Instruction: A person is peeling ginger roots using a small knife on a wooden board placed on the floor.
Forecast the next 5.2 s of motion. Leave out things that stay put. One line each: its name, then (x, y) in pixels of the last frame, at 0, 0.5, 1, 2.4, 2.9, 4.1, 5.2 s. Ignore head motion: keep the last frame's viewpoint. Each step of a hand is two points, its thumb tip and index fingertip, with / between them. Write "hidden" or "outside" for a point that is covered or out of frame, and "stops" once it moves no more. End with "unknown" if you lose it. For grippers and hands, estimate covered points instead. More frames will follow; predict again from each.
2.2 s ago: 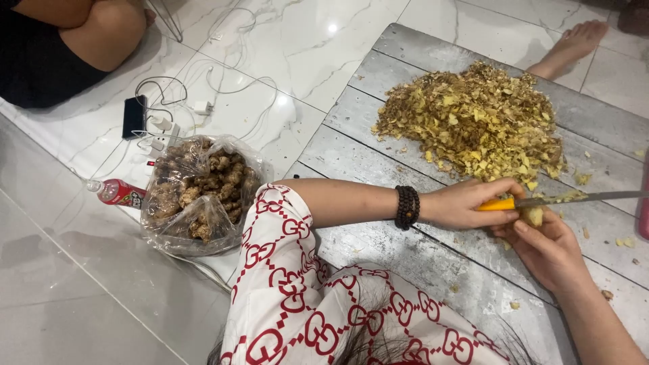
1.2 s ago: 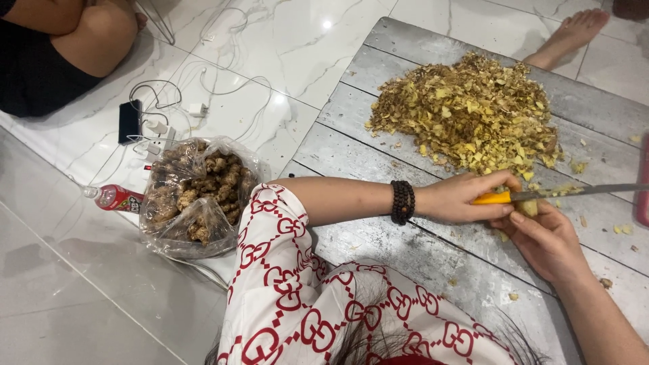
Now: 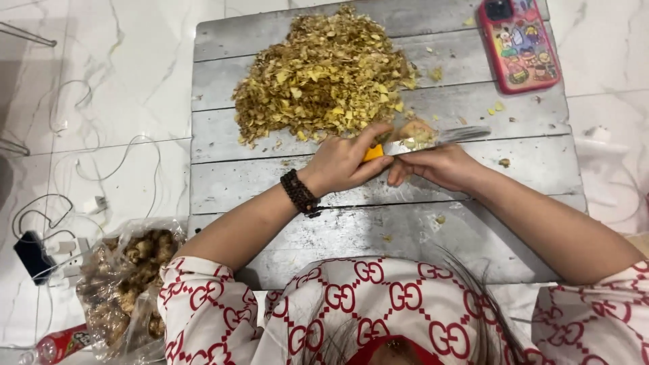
yellow-handled knife: (404, 146) (410, 145) (414, 134) (410, 129) stops
small piece of ginger root: (420, 137) (425, 129) (425, 121) (425, 116) stops
left hand: (384, 161)/(388, 127) (387, 156)/(391, 126) (393, 150)/(397, 117) (390, 149)/(394, 116) (393, 144)/(397, 114) (392, 146)/(395, 114) (389, 147)/(392, 115)
right hand: (407, 150)/(393, 166) (410, 155)/(396, 139) (413, 142)/(402, 128) (415, 137)/(408, 124) stops

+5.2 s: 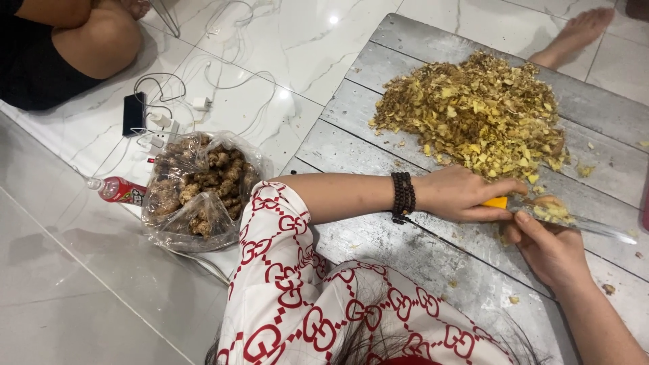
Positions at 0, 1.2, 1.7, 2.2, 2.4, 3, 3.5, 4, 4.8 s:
yellow-handled knife: (535, 212) (531, 215) (529, 213) (529, 209) (527, 212) (531, 215) (525, 220) (542, 219) (533, 207)
small piece of ginger root: (549, 208) (544, 210) (543, 212) (544, 209) (542, 211) (548, 213) (541, 216) (559, 220) (550, 212)
left hand: (505, 216)/(521, 190) (510, 225)/(528, 209) (421, 250)/(476, 248) (360, 225)/(374, 223) (350, 239)/(360, 238) (419, 359)/(417, 351) (524, 321)/(515, 318) (509, 217)/(534, 198) (503, 210)/(489, 202)
right hand: (525, 219)/(524, 204) (525, 212)/(522, 202) (520, 215)/(522, 210) (522, 211)/(519, 209) (521, 213)/(521, 209) (522, 217)/(525, 215) (518, 219)/(520, 218) (536, 217)/(535, 216) (525, 213)/(521, 211)

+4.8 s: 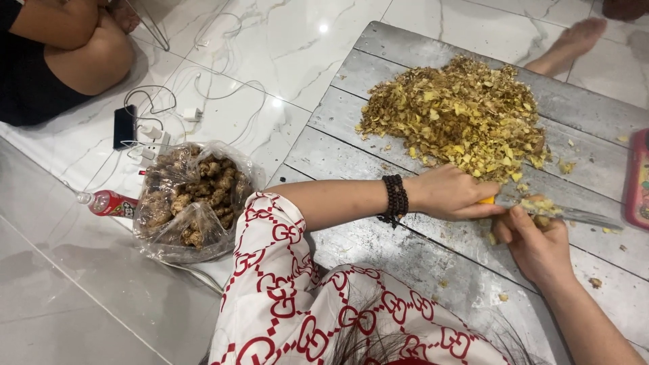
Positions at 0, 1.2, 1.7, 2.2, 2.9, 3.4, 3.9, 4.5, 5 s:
yellow-handled knife: (523, 206) (513, 220) (513, 220) (515, 215) (516, 220) stops
small piece of ginger root: (540, 210) (548, 219) (535, 221) (535, 231) (538, 223) stops
left hand: (494, 210)/(481, 202) (497, 221)/(484, 215) (499, 223)/(484, 221) (498, 220)/(483, 216) (499, 222)/(483, 214) (495, 224)/(482, 215) (495, 219)/(481, 215) (498, 221)/(483, 216) (494, 225)/(481, 219)
right hand: (517, 212)/(513, 210) (508, 226)/(524, 221) (498, 223)/(512, 213) (503, 220)/(508, 244) (501, 224)/(514, 226) (494, 229)/(521, 222) (500, 223)/(519, 216) (500, 225)/(519, 220) (495, 229)/(522, 219)

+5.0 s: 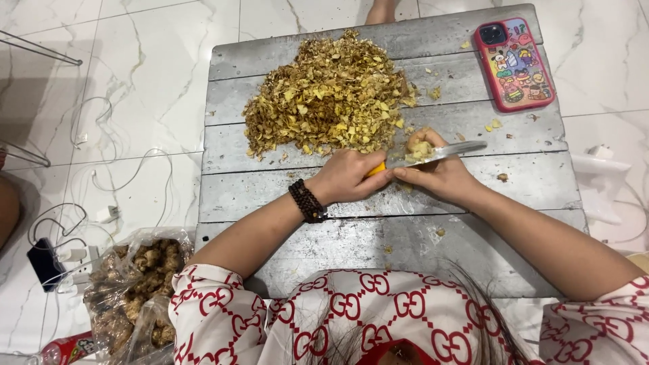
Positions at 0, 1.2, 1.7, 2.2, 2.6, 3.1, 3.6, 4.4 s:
right hand: (394, 175)/(410, 154) (393, 163)/(415, 176) (395, 162)/(414, 178) (395, 162)/(407, 176) (395, 166)/(409, 172) (395, 164)/(414, 172) (399, 168)/(411, 163) (400, 170)/(416, 153)

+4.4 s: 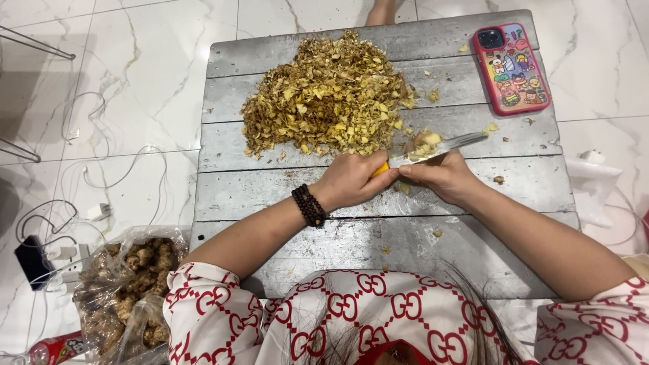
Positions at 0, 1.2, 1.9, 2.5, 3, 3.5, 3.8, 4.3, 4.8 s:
small piece of ginger root: (429, 144) (428, 141) (431, 139) (425, 146) (421, 149) (422, 147) (415, 141) (414, 138) (419, 144)
right hand: (400, 170)/(416, 153) (397, 165)/(416, 161) (400, 168)/(414, 146) (401, 175)/(413, 159) (390, 165)/(408, 157) (391, 161)/(402, 163) (391, 167)/(407, 154) (392, 165)/(409, 142) (401, 173)/(409, 139)

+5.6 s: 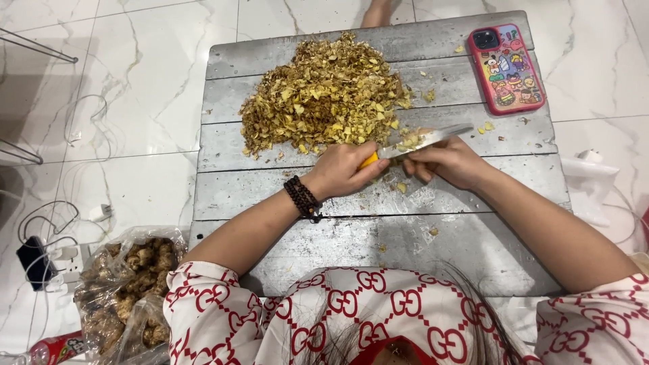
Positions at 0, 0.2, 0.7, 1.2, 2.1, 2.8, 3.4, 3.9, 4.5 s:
right hand: (413, 154)/(405, 152) (412, 168)/(405, 148) (397, 172)/(405, 157) (395, 165)/(406, 167) (394, 152)/(423, 170) (391, 159)/(404, 158) (391, 151)/(411, 165) (394, 173)/(409, 155) (391, 161)/(399, 151)

